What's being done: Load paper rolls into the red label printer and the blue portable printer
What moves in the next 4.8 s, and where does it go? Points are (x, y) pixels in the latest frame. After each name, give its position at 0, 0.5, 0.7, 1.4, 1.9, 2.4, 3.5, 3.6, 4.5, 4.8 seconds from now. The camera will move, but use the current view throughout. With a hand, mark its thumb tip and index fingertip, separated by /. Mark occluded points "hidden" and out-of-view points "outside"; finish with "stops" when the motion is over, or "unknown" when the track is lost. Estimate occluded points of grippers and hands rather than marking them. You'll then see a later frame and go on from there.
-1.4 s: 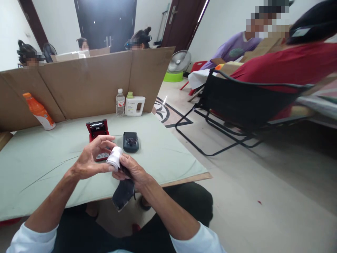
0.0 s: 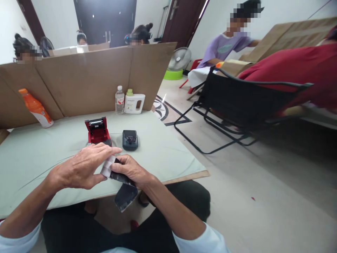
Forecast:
wide paper roll with black tail: (108, 167) (111, 170) (111, 173) (104, 159) (101, 154) (98, 137) (99, 139) (99, 140) hidden hidden
left hand: (105, 172)/(123, 154) (110, 183)/(117, 155) (111, 188)/(115, 158) (99, 167)/(107, 159) (94, 161)/(101, 153) (92, 139)/(97, 137) (93, 140)/(96, 137) (92, 139)/(95, 137) (92, 149)/(92, 137) (93, 152)/(93, 140)
right hand: (110, 166)/(110, 171) (113, 170)/(111, 175) (114, 173)/(114, 179) (104, 159)/(99, 161) (102, 155)/(97, 158) (99, 154)/(98, 151) (99, 153)/(98, 147) (99, 153)/(98, 147) (100, 158)/(98, 152) (104, 161)/(101, 152)

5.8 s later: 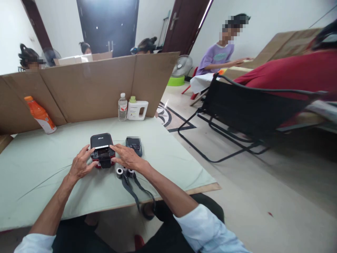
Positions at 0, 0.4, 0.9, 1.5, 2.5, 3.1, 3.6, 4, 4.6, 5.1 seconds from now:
red and black label printer: (102, 150) (102, 149) (101, 150) (102, 151) (68, 157) stops
blue portable printer: (134, 146) (134, 146) (134, 146) (134, 146) (134, 146) (134, 146) (134, 146) (134, 146) (129, 144) (108, 149)
left hand: (96, 161)/(95, 149) (96, 161)/(95, 146) (99, 163)/(94, 148) (100, 164)/(93, 149) (67, 170)/(57, 156) (68, 169)/(57, 158) (65, 169)/(56, 157) (80, 159)/(81, 149) (125, 155)/(124, 145) (106, 160)/(102, 151)
right hand: (113, 159)/(108, 147) (115, 155)/(111, 143) (114, 158)/(111, 149) (111, 161)/(106, 154) (78, 166)/(78, 158) (84, 169)/(82, 158) (89, 159)/(86, 150) (142, 139)/(141, 136) (133, 146)/(134, 150) (115, 149)/(114, 153)

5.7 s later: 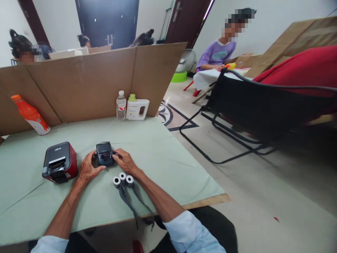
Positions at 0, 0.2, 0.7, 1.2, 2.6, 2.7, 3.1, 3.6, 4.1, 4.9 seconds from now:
left hand: (104, 166)/(96, 152) (103, 165)/(98, 153) (102, 162)/(98, 150) (102, 157)/(99, 146) (104, 153)/(104, 151) (104, 156)/(104, 150) (101, 164)/(98, 151) (102, 165)/(101, 156) (103, 166)/(101, 159) (104, 168)/(100, 154)
right hand: (113, 155)/(110, 152) (112, 158)/(110, 151) (110, 160)/(109, 150) (109, 158)/(108, 151) (109, 156)/(109, 151) (110, 156)/(109, 151) (110, 157)/(109, 151) (110, 159)/(109, 152) (110, 162)/(109, 152) (110, 164)/(109, 153)

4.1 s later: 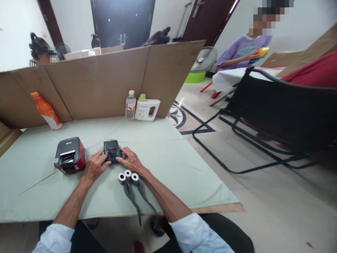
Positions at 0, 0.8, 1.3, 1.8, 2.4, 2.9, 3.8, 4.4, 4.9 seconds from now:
nearly used-up dark paper roll: hidden hidden hidden hidden hidden hidden (111, 148) (112, 146) (110, 140)
left hand: (109, 161)/(108, 155) (110, 163)/(107, 150) (110, 164)/(107, 150) (110, 164)/(107, 149) (107, 147)/(109, 140) (108, 146)/(109, 139) (105, 145)/(105, 137) (106, 146)/(110, 144) (107, 138)/(108, 142)

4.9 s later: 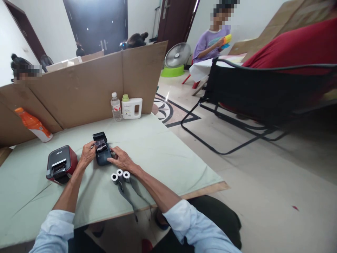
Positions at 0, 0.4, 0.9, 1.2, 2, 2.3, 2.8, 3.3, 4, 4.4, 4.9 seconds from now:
blue portable printer: (103, 153) (108, 148) stops
nearly used-up dark paper roll: (101, 145) (106, 149) (121, 157) (120, 157) (130, 162) (132, 165) (136, 168) (135, 169) (136, 169) (137, 169) (138, 172)
left hand: (97, 144)/(99, 147) (105, 146)/(103, 150) (117, 160)/(118, 155) (118, 162)/(119, 157) (124, 161)/(130, 161) (128, 164)/(137, 165) (132, 171)/(144, 170) (118, 168)/(124, 162) (114, 183)/(115, 169) (110, 180)/(113, 173) (116, 176)/(120, 166)
right hand: (108, 160)/(107, 150) (110, 151)/(108, 148) (122, 153)/(124, 158) (122, 153)/(123, 157) (140, 159)/(139, 160) (144, 167)/(146, 170) (135, 161)/(139, 165) (132, 163)/(136, 166) (131, 161)/(134, 166) (131, 161)/(134, 165) (128, 162)/(129, 166)

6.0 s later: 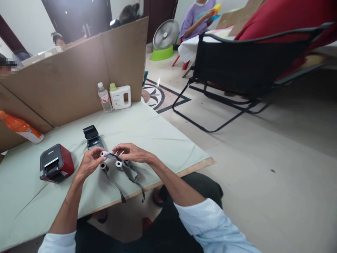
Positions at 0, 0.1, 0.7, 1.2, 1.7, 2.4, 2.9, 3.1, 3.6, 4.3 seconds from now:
small white paper roll with dark tail: (105, 155) (105, 152) (107, 150) (106, 147) (104, 153) (101, 154) (105, 159) (105, 157) (93, 147) (91, 145)
left hand: (107, 157)/(105, 153) (107, 155)/(104, 150) (108, 156)/(106, 148) (107, 151)/(104, 146) (106, 154)/(106, 151) (104, 158)/(99, 148) (107, 159)/(108, 155) (105, 159)/(108, 154) (95, 149)/(96, 146) (92, 146)/(93, 142)
right hand: (118, 160)/(112, 154) (117, 161)/(111, 151) (117, 157)/(111, 158) (112, 154)/(109, 154) (112, 157)/(106, 156) (111, 161)/(104, 151) (114, 163)/(106, 159) (114, 162)/(105, 158) (99, 146)/(97, 147) (97, 141)/(93, 142)

